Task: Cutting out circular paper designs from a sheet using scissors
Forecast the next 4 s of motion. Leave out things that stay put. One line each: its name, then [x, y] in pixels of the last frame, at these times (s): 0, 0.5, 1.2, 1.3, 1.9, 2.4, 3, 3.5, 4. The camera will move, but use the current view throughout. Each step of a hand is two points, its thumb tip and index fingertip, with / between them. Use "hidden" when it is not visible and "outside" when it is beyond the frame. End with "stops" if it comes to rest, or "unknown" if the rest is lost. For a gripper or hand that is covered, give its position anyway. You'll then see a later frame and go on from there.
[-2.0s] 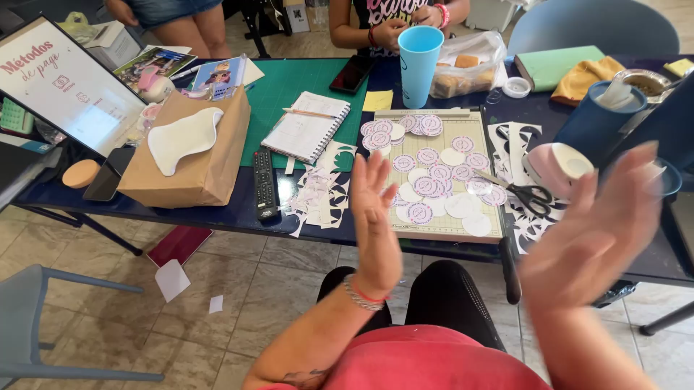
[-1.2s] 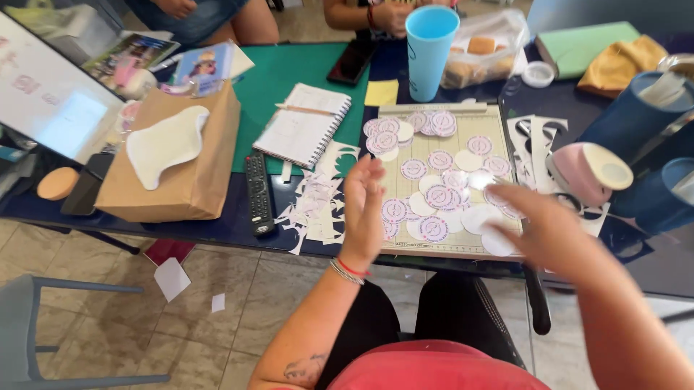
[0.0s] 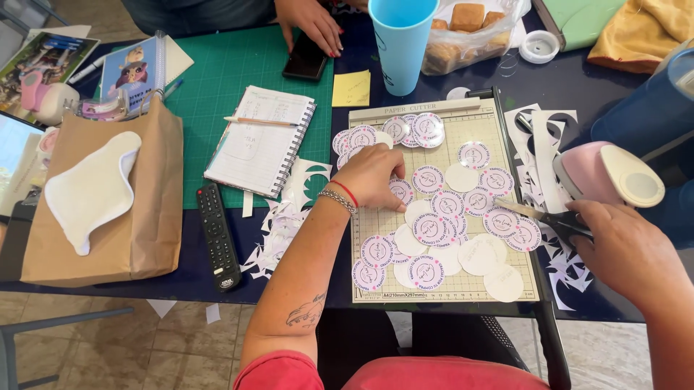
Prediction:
black-handled scissors: [545, 218] [540, 174] [460, 180] [460, 178] [460, 177] [458, 178] [457, 180] stops
round paper label with purple print: [399, 192] [424, 154] [428, 164] [429, 165] [432, 167] [430, 168] [429, 171] [427, 173] [425, 176]
left hand: [403, 213]/[399, 179] [427, 157]/[431, 140] [432, 165]/[429, 150] [435, 165]/[431, 152] [434, 168]/[430, 154] [434, 168]/[430, 154] [433, 170]/[430, 159] stops
right hand: [580, 243]/[576, 209] [548, 198]/[541, 163] [463, 218]/[455, 188] [461, 215]/[455, 190] [460, 214]/[459, 188] [454, 215]/[455, 187] [452, 217]/[451, 190] [453, 219]/[454, 192] [455, 221]/[457, 193]

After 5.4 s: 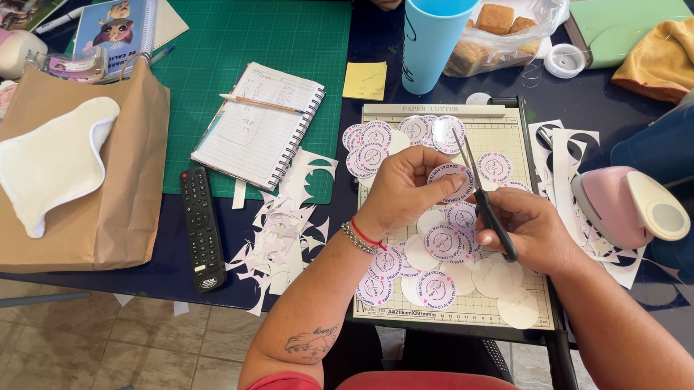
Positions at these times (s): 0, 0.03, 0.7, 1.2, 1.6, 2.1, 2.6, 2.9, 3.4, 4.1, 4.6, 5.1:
black-handled scissors: [480, 197] [480, 197] [482, 198] [481, 197] [481, 200] [479, 200] [478, 200] [478, 201] [478, 202] [477, 204] [480, 203] [511, 190]
round paper label with purple print: [450, 183] [450, 183] [452, 187] [451, 189] [450, 189] [449, 190] [447, 192] [448, 194] [448, 196] [445, 198] [445, 198] [461, 213]
left hand: [460, 179]/[453, 166] [460, 179]/[453, 166] [462, 187]/[454, 172] [462, 189]/[454, 174] [460, 191]/[454, 175] [458, 192]/[453, 177] [457, 194]/[451, 179] [459, 196]/[454, 182] [460, 198]/[455, 184] [458, 200]/[453, 186] [457, 201]/[450, 187] [470, 213]/[473, 197]
right hand: [473, 238]/[472, 211] [473, 238]/[473, 210] [480, 239]/[476, 217] [480, 241]/[475, 215] [481, 241]/[472, 207] [481, 242]/[470, 205] [482, 244]/[470, 208] [479, 248]/[471, 207] [481, 247]/[471, 209] [480, 249]/[469, 211] [481, 247]/[471, 210] [483, 222]/[494, 186]

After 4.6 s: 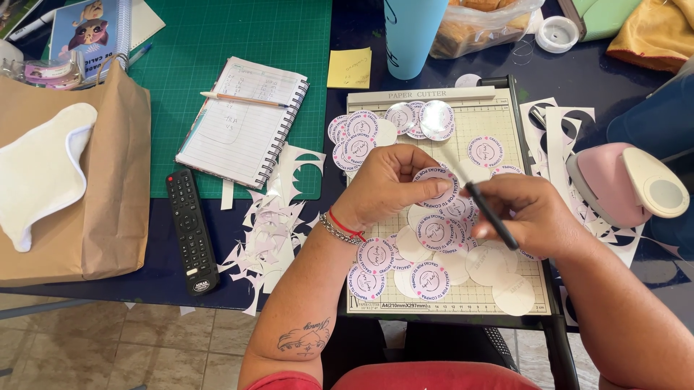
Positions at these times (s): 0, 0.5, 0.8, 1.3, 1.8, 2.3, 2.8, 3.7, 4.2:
black-handled scissors: [472, 190] [504, 174] [548, 159] [611, 108] [544, 127] [531, 131] [528, 136] [531, 155] [488, 177]
round paper label with purple print: [436, 186] [454, 201] [453, 200] [360, 132] [440, 119] [446, 124] stops
round paper label with purple print: hidden hidden hidden [434, 178] [442, 178] [418, 184] [420, 186] [374, 200] [462, 171]
left hand: [446, 190]/[439, 176] [461, 201]/[464, 184] [458, 201]/[462, 184] [360, 134]/[359, 114] [436, 189]/[448, 177] [424, 200]/[428, 165] [419, 198]/[436, 182] [377, 206]/[376, 190] [463, 180]/[463, 145]
right hand: [474, 235]/[463, 197] [476, 209]/[485, 171] [511, 163]/[537, 138] [572, 119]/[619, 105] [523, 141]/[554, 116] [511, 151]/[543, 120] [510, 154]/[539, 125] [520, 186]/[493, 166] [485, 222]/[474, 181]

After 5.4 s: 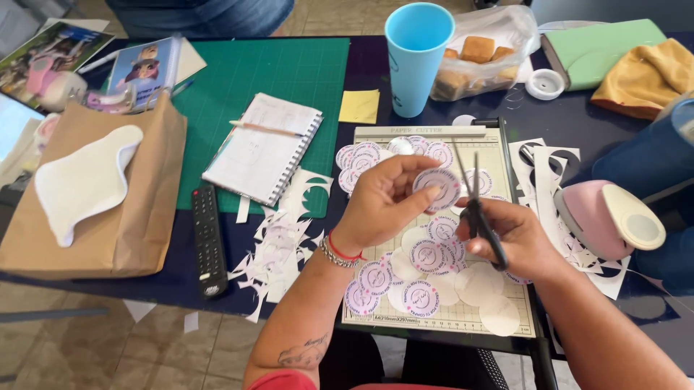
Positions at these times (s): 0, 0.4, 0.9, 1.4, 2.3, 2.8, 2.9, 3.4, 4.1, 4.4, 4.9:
black-handled scissors: [474, 207] [466, 220] [464, 218] [463, 220] [462, 220] [462, 218] [462, 219] [459, 217] [499, 204] [504, 201] [476, 215]
round paper label with purple print: [436, 188] [436, 208] [434, 209] [430, 209] [430, 209] [429, 208] [429, 208] [427, 207] [435, 210] [441, 218] [433, 208]
left hand: [439, 194]/[442, 165] [436, 209]/[439, 186] [432, 213]/[435, 190] [429, 211]/[433, 188] [429, 210]/[431, 189] [429, 209]/[430, 187] [429, 209]/[429, 187] [429, 207]/[430, 186] [435, 213]/[437, 189] [440, 223]/[443, 199] [435, 212]/[435, 186]
right hand: [462, 250]/[458, 209] [459, 262]/[455, 226] [457, 261]/[454, 230] [456, 259]/[455, 227] [453, 258]/[454, 230] [455, 258]/[455, 228] [454, 258]/[455, 228] [453, 257]/[453, 229] [454, 243]/[466, 203] [462, 231]/[477, 200] [451, 255]/[458, 213]

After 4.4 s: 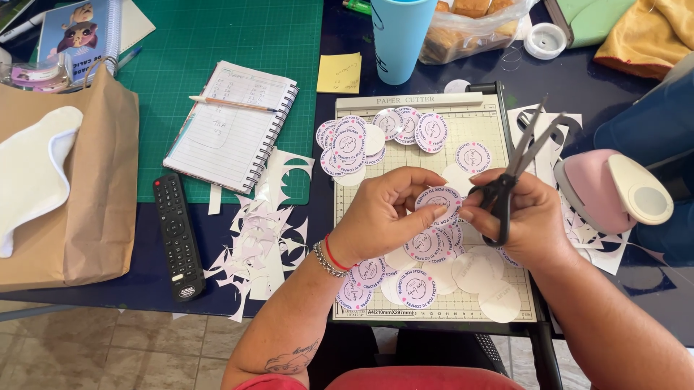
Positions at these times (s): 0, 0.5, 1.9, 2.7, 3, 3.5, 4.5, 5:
black-handled scissors: [506, 181] [475, 198] [461, 200] stops
round paper label with purple print: [438, 206] [429, 195] [425, 192] [424, 191] [424, 192] [422, 191] stops
left hand: [437, 211]/[439, 184] [432, 200]/[430, 169] [429, 196]/[421, 169] [428, 193]/[421, 166] stops
right hand: [460, 216]/[475, 181] [448, 243]/[455, 196] [453, 246]/[452, 211] [451, 247]/[450, 214] [451, 246]/[450, 213] [451, 246]/[449, 210] [449, 247]/[447, 211] [455, 241]/[447, 205]

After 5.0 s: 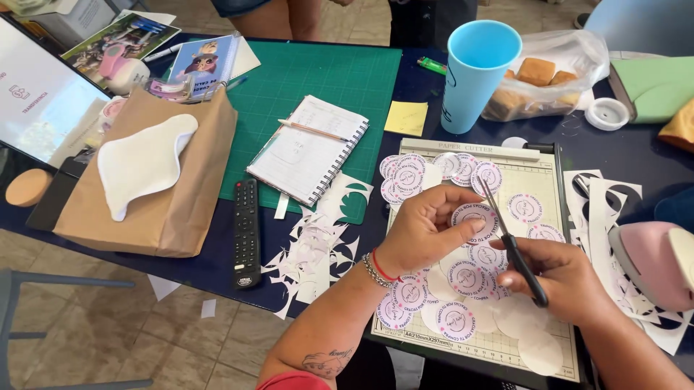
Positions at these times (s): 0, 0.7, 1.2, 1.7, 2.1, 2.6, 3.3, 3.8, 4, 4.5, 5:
black-handled scissors: [509, 241] [543, 223] [555, 230] [594, 217] [569, 222] [551, 231] [575, 213] [544, 219] [544, 219] [515, 237] [506, 240]
round paper label with purple print: [474, 222] [466, 211] [488, 236] [492, 246] [492, 245] [497, 250] [484, 230] [481, 224] [482, 225] [484, 225] [485, 229]
left hand: [479, 226]/[481, 202] [470, 214]/[471, 194] [494, 237]/[499, 215] [490, 252]/[497, 227] [492, 250]/[498, 225] [499, 252]/[509, 231] [487, 232]/[486, 202] [483, 224]/[482, 205] [485, 223]/[483, 204] [484, 224]/[480, 205] [485, 229]/[484, 210]
right hand: [501, 281]/[496, 246] [522, 254]/[521, 223] [507, 258]/[526, 220] [535, 233]/[558, 208] [516, 244]/[542, 210] [509, 256]/[523, 226] [537, 241]/[547, 214] [534, 251]/[521, 223] [531, 249]/[518, 223] [499, 275]/[502, 242] [495, 284]/[496, 252]

